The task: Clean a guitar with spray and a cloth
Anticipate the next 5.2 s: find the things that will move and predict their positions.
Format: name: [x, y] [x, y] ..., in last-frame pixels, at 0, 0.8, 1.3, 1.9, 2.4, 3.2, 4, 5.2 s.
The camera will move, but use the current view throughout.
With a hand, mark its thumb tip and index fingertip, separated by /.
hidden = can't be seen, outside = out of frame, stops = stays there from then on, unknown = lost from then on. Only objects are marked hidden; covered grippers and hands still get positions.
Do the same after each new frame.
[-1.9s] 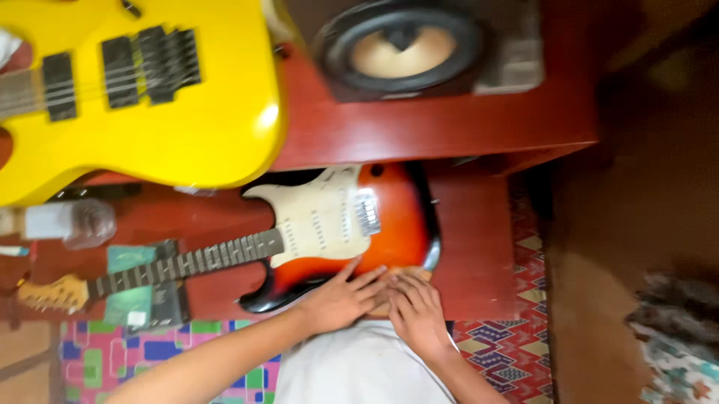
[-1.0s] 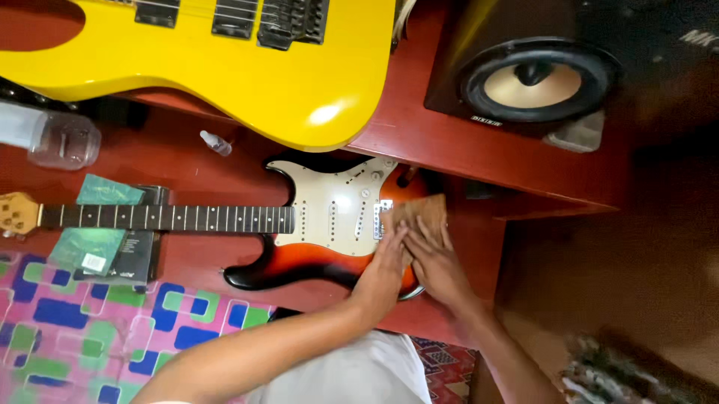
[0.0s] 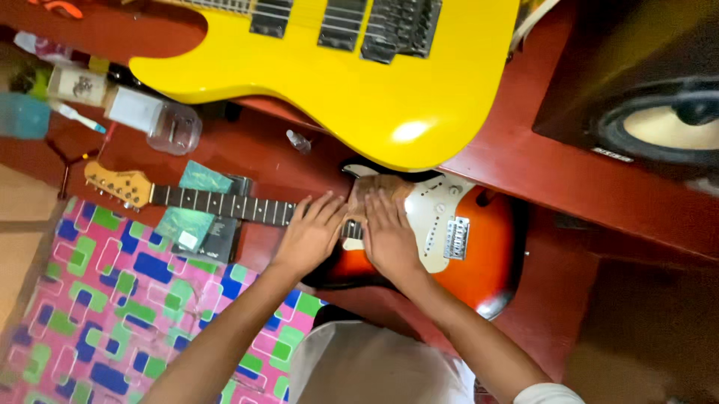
orange-brown cleaning cloth: [371, 198] [462, 231] [516, 252] [352, 261] [468, 281] [510, 266] [359, 273] [321, 249]
left hand: [341, 226]/[346, 206] [490, 179]/[492, 179] [513, 269]/[518, 267] [321, 297]/[333, 284] [422, 322]/[441, 299] [495, 320]/[497, 289] [331, 302]/[334, 297] [310, 274]/[323, 254]
right hand: [357, 225]/[360, 199] [493, 191]/[499, 179] [522, 280]/[513, 268] [347, 297]/[347, 267] [448, 297]/[459, 270] [501, 280]/[503, 259] [353, 296]/[348, 272] [313, 273]/[319, 249]

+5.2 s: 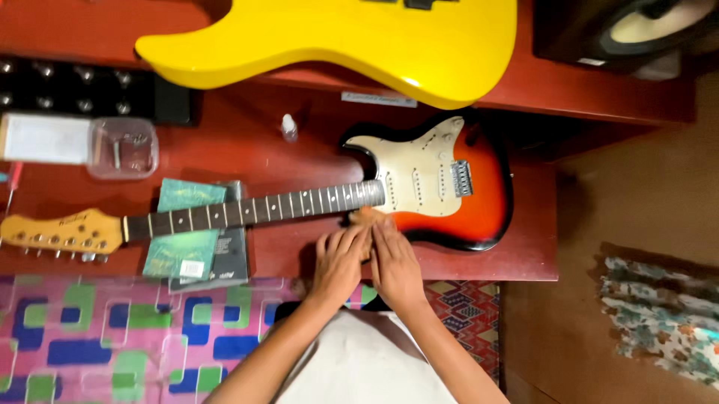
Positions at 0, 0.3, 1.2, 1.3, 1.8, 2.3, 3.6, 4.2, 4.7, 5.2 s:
orange-brown cleaning cloth: [365, 224] [353, 236] [307, 244] [321, 237] [305, 270] [308, 269] [436, 144] [520, 200] [434, 230] [505, 165]
left hand: [359, 254]/[365, 230] [341, 257]/[349, 247] [290, 241]/[298, 234] [305, 243]/[302, 225] [284, 276]/[297, 254] [300, 276]/[302, 252] [429, 139]/[427, 131] [527, 201]/[522, 195] [421, 261]/[429, 233] [497, 204]/[502, 185]
right hand: [368, 248]/[368, 223] [359, 265]/[361, 234] [333, 271]/[315, 256] [341, 267]/[327, 256] [315, 302]/[313, 287] [333, 288]/[333, 289] [437, 136]/[440, 135] [519, 218]/[511, 208] [446, 247]/[436, 229] [504, 186]/[500, 168]

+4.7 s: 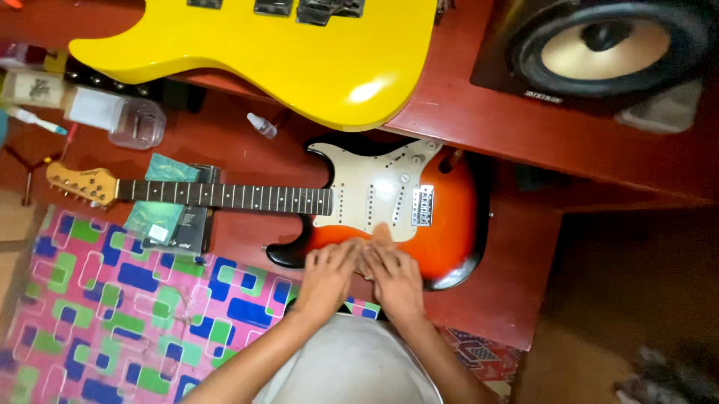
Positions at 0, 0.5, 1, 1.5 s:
orange-brown cleaning cloth: [373, 249] [471, 196] [288, 283] [184, 154]
left hand: [350, 278]/[366, 252] [452, 238]/[464, 218] [276, 292]/[283, 274] [181, 144]/[187, 135]
right hand: [382, 270]/[373, 249] [465, 220]/[466, 198] [308, 306]/[293, 294] [229, 226]/[229, 204]

